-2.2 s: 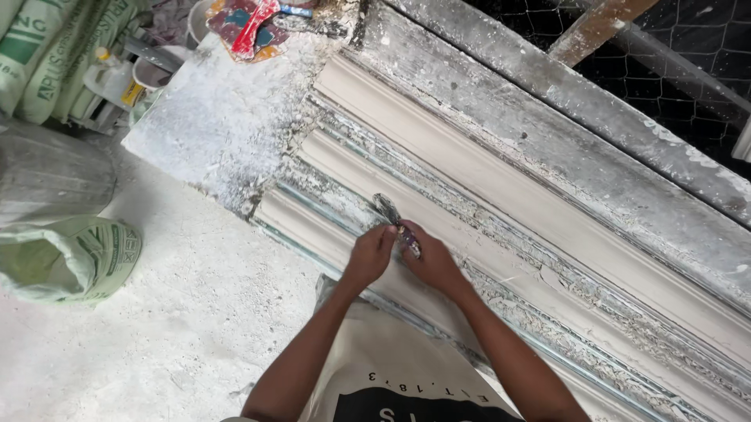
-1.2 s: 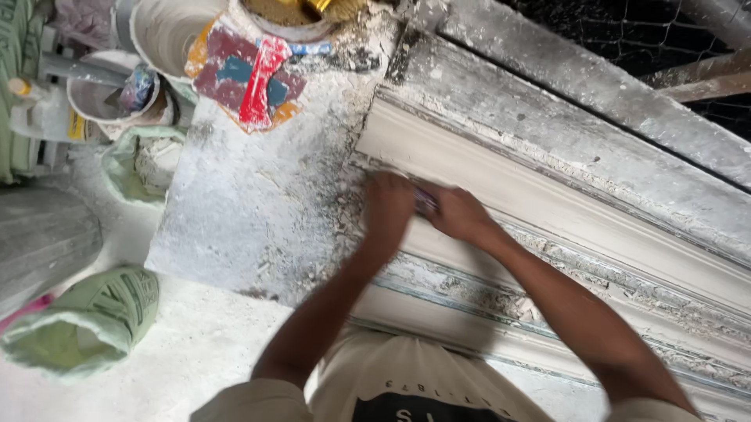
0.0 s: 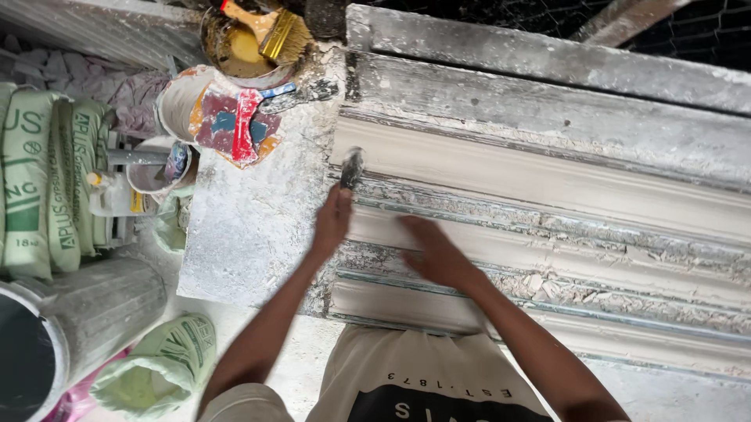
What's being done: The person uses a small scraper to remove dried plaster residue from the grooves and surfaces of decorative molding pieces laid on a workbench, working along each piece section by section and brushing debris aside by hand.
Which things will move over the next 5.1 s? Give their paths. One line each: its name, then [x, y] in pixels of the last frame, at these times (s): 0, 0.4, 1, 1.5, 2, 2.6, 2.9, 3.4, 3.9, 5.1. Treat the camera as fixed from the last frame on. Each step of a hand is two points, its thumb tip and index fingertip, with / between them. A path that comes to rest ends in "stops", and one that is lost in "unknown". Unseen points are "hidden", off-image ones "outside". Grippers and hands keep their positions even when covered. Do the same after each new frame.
small metal scraper with purple handle: [349, 179] [313, 162] [353, 168] [430, 186] [470, 205] [517, 215] [446, 200] [554, 225] [567, 227] [520, 200]
left hand: [355, 192]/[358, 189] [307, 164]/[303, 159] [346, 172]/[359, 165] [427, 192]/[442, 189] [450, 208]/[458, 205] [502, 211]/[498, 211] [425, 200]/[441, 195] [545, 224]/[538, 228] [552, 225]/[552, 222] [511, 211]/[523, 204]
right hand: [404, 255]/[403, 219] [592, 255]/[599, 245] [588, 245]/[597, 231] [588, 250]/[596, 232] [582, 250]/[593, 232] [585, 249]/[595, 230] [586, 248]/[599, 230] [583, 252]/[597, 240] [573, 248]/[588, 243] [694, 264]/[714, 248]

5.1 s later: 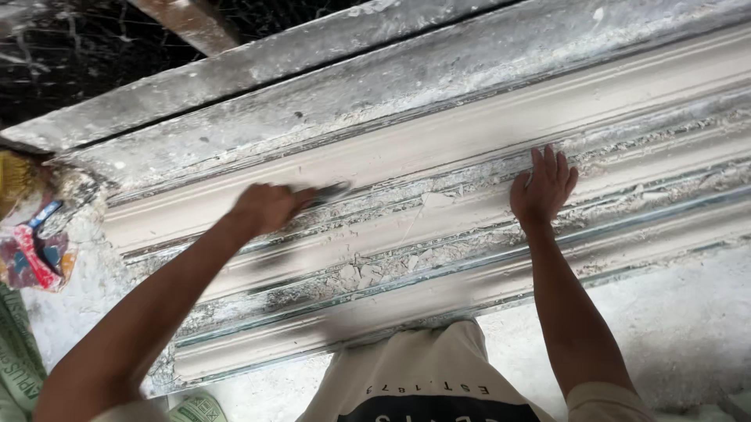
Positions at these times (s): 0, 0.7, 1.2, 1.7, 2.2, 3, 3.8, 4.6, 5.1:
small metal scraper with purple handle: [318, 195] [402, 173] [292, 210] [410, 182] [416, 185] [516, 151] [621, 125] [644, 118] [468, 147]
left hand: [310, 210]/[328, 195] [401, 182]/[416, 168] [247, 226]/[282, 205] [379, 192]/[399, 176] [417, 200]/[421, 192] [495, 162]/[496, 158] [601, 132]/[594, 127] [614, 128]/[629, 111] [478, 150]/[459, 143]
right hand: [526, 170]/[536, 145] [525, 174]/[536, 150] [528, 171]/[536, 145] [532, 173]/[538, 148] [563, 172]/[574, 152] [548, 177]/[565, 153] [672, 117]/[690, 96] [709, 119]/[724, 96] outside

